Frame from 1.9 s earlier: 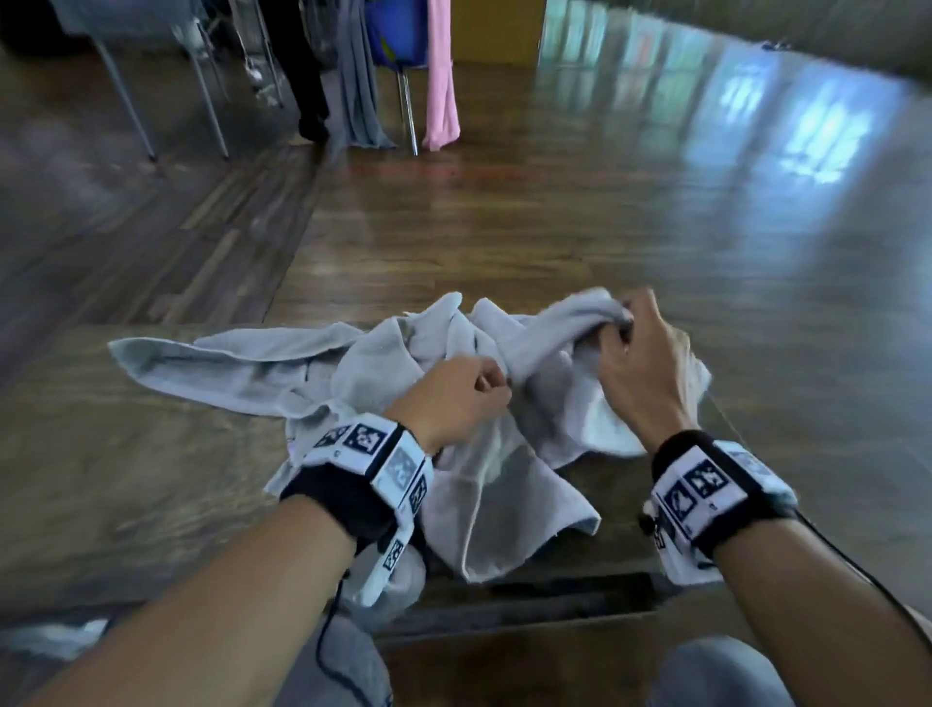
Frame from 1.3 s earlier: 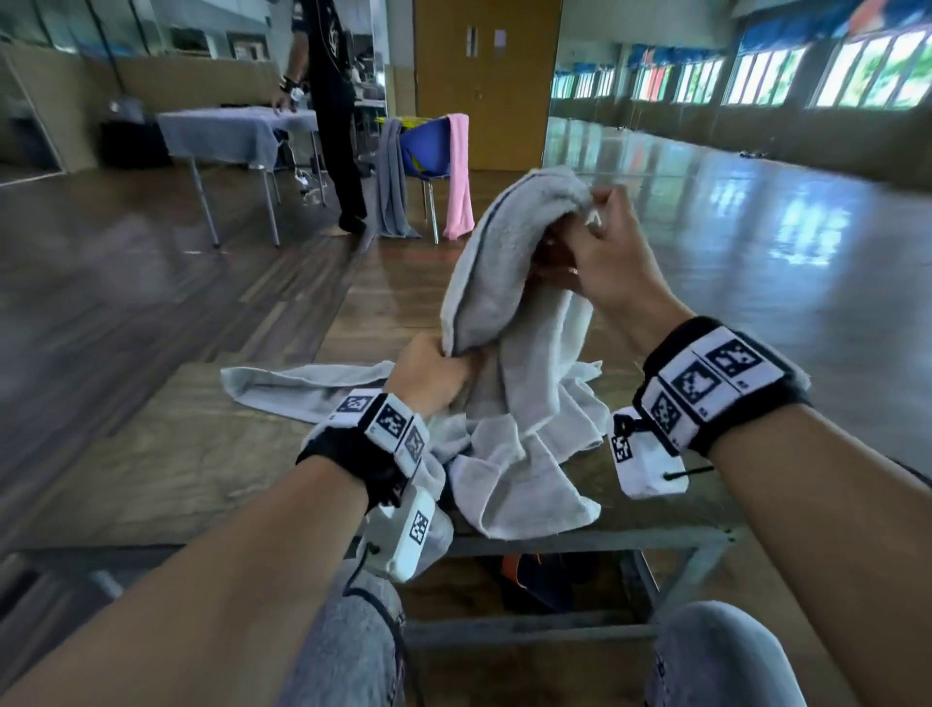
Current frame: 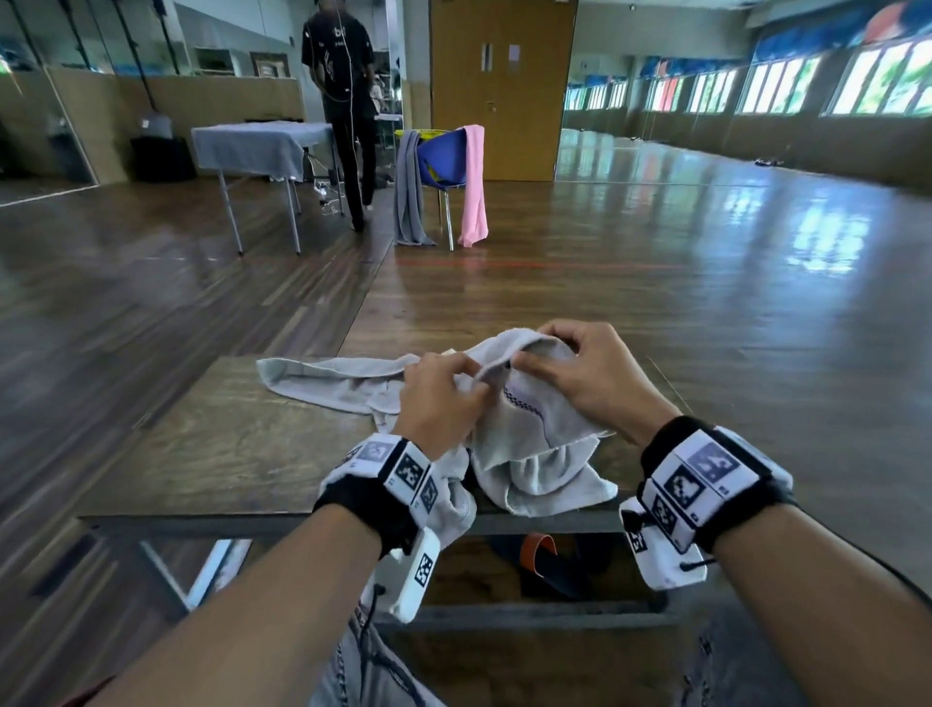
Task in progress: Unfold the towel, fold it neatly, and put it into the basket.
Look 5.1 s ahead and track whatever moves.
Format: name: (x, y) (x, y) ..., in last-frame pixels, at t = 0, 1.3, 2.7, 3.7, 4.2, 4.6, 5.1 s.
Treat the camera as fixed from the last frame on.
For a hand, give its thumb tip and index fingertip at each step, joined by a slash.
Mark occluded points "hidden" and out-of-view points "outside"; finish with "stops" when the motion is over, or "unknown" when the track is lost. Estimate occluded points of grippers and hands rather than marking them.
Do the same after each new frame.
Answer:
grey towel with checkered stripe: (527, 405) (553, 485) (550, 291) (602, 315) (594, 429) (576, 442) (563, 443)
left hand: (490, 379)/(486, 378) (539, 476)/(506, 478) (492, 258)/(503, 247) (497, 276)/(490, 295) (497, 407)/(485, 418) (504, 374)/(487, 383) (511, 346)/(508, 354)
right hand: (510, 356)/(522, 358) (595, 470)/(583, 471) (614, 261)/(610, 255) (713, 310)/(713, 316) (710, 429)/(709, 447) (672, 400)/(687, 416) (628, 374)/(639, 381)

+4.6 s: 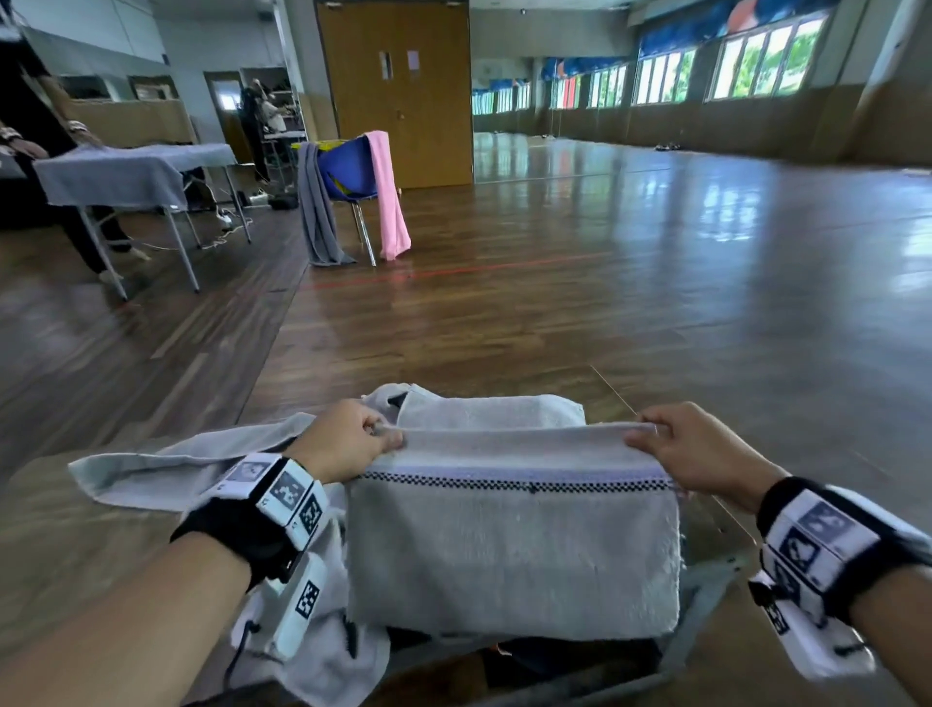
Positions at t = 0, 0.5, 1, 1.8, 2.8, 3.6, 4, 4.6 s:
grey towel with checkered stripe: (513, 518) (504, 497) (501, 486) (539, 533) (568, 513) stops
left hand: (406, 437)/(383, 455) (424, 383)/(422, 394) (418, 376)/(413, 386) (541, 473)/(538, 467) (579, 437)/(579, 439) (561, 436)/(562, 433) (554, 429)/(548, 434) (572, 445)/(553, 451)
right hand: (626, 436)/(648, 457) (569, 394)/(583, 403) (563, 413)/(577, 423) (561, 487)/(544, 483) (575, 441)/(581, 439) (568, 440)/(563, 423) (562, 436)/(564, 435) (561, 435)/(565, 435)

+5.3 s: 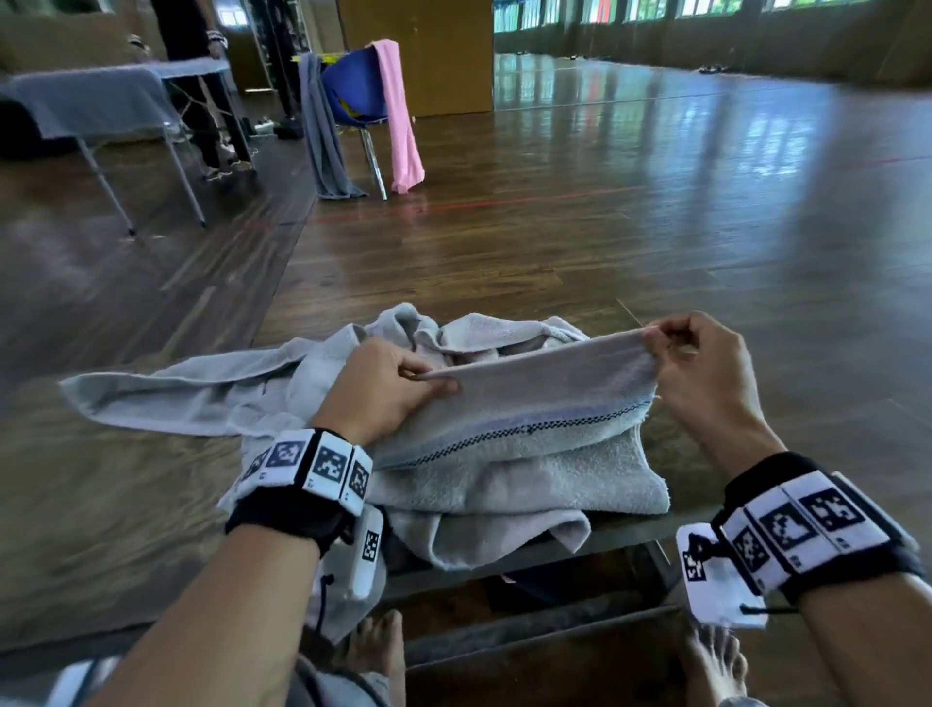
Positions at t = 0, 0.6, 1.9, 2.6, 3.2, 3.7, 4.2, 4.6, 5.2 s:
grey towel with checkered stripe: (532, 423) (519, 432) (545, 304) (560, 426) (544, 416) (539, 415) (539, 415) (561, 301) (569, 424)
left hand: (464, 381)/(443, 398) (399, 419)/(394, 402) (408, 281)/(392, 295) (451, 373)/(427, 389) (447, 363)/(428, 381) (435, 369)/(417, 390) (440, 370)/(429, 387) (438, 278)/(435, 253) (461, 425)/(418, 430)
right hand: (646, 332)/(647, 329) (656, 348)/(660, 349) (768, 266)/(763, 266) (696, 390)/(702, 401) (633, 378)/(639, 380) (625, 373)/(631, 373) (629, 374)/(634, 373) (726, 279)/(719, 260) (699, 455)/(727, 487)

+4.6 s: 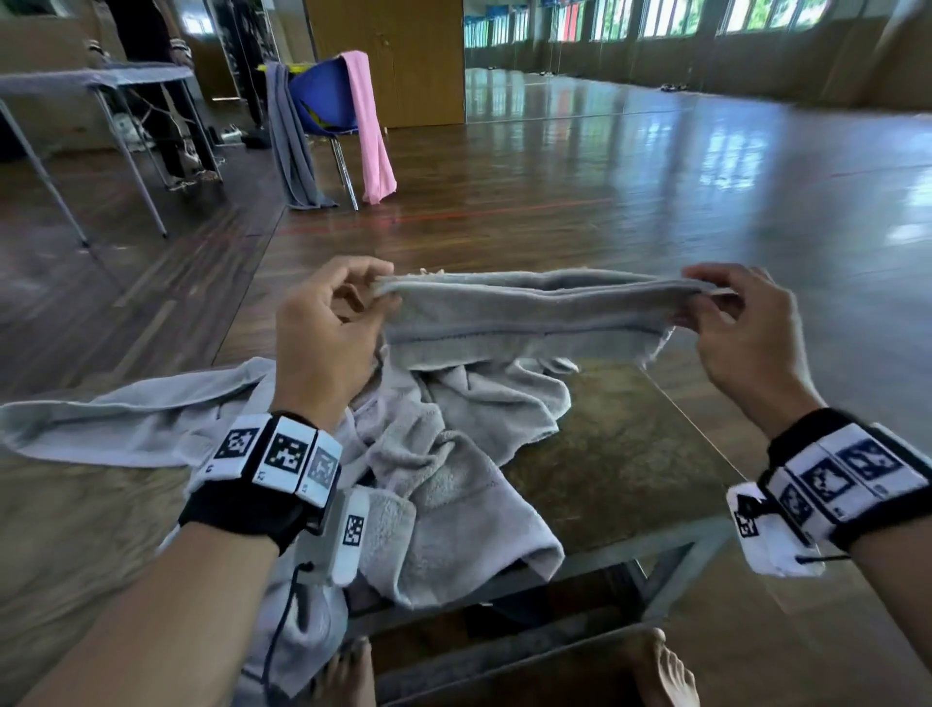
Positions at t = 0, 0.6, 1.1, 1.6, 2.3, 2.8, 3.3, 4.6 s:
grey towel with checkered stripe: (527, 318) (540, 444) (538, 448) (532, 446) (535, 447) (535, 447) (535, 447) (527, 447)
left hand: (398, 297)/(393, 270) (428, 448)/(381, 456) (408, 453)/(368, 454) (403, 459)/(382, 457) (518, 432)/(516, 412) (504, 453)/(506, 399) (512, 468)/(478, 396) (439, 417)/(415, 423)
right hand: (691, 294)/(683, 275) (670, 471)/(699, 503) (690, 475)/(708, 492) (674, 480)/(692, 487) (532, 417)/(531, 398) (512, 458)/(523, 402) (531, 469)/(566, 399) (497, 468)/(502, 408)

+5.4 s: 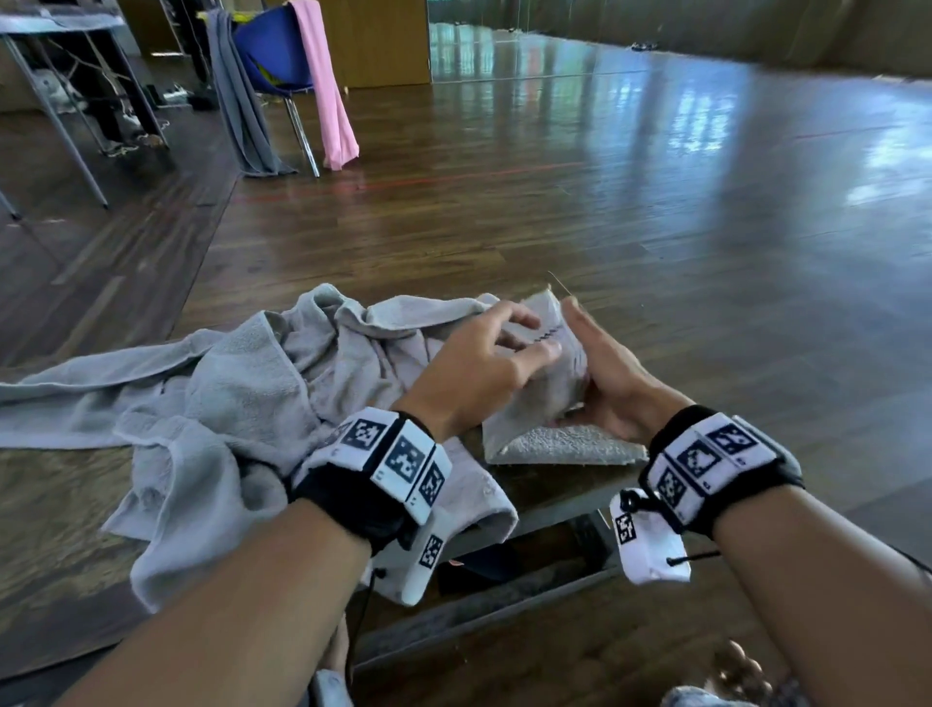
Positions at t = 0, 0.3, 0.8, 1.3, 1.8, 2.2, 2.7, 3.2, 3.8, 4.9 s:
grey towel with checkered stripe: (546, 386) (586, 402) (571, 398) (571, 395) (583, 402) (564, 404) (564, 404) (557, 404) (562, 370) outside
left hand: (556, 345)/(549, 329) (580, 436)/(577, 379) (632, 444)/(638, 419) (654, 422)/(656, 421) (597, 413)/(577, 369) (592, 413)/(552, 360) (589, 410)/(548, 358) (545, 381)/(491, 359) (564, 338)/(562, 350) outside
right hand: (552, 311)/(524, 350) (619, 404)/(617, 401) (635, 401)/(639, 414) (631, 396)/(640, 413) (636, 379)/(635, 368) (570, 390)/(575, 354) (582, 389)/(598, 360) (576, 394)/(600, 360) (599, 340)/(607, 355) outside

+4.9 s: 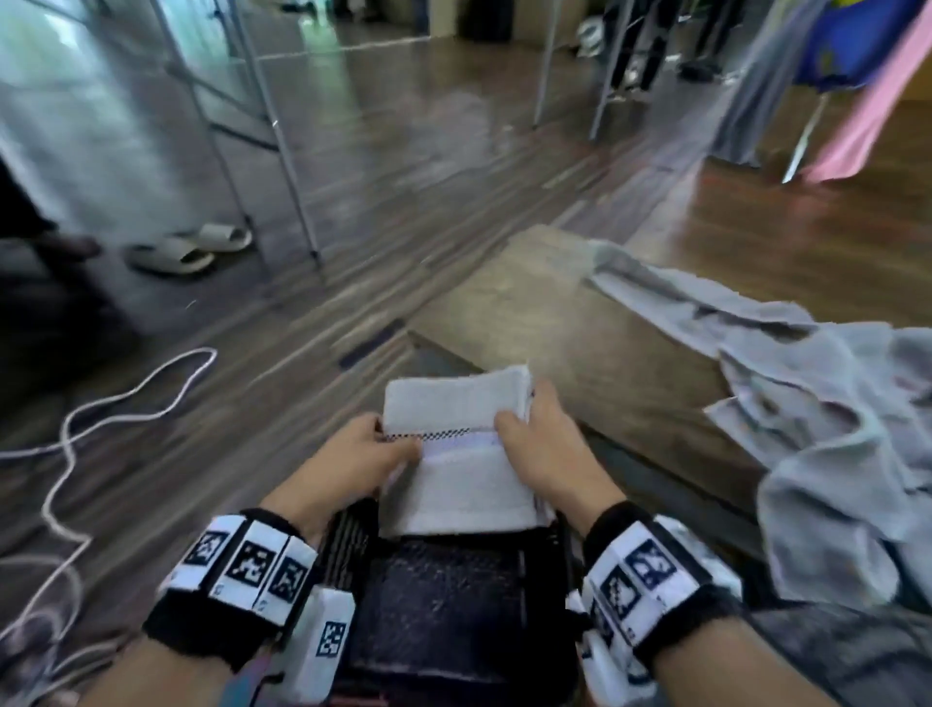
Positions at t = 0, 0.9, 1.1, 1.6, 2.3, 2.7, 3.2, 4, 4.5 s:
grey towel with checkered stripe: (459, 452) (413, 566) (413, 573) (412, 574) (442, 584) hidden hidden hidden hidden
plain grey towel: (874, 364) (874, 364) (874, 364) (874, 364) (874, 364) (874, 364) (874, 364) outside outside
left hand: (419, 447)/(427, 443) (385, 569)/(391, 565) (385, 568)/(388, 562) (386, 570)/(382, 569) (478, 429)/(476, 448) outside outside outside outside
right hand: (503, 410)/(510, 398) (430, 584)/(438, 558) (432, 583)/(433, 564) (436, 569)/(433, 565) (505, 416)/(498, 436) outside outside outside outside

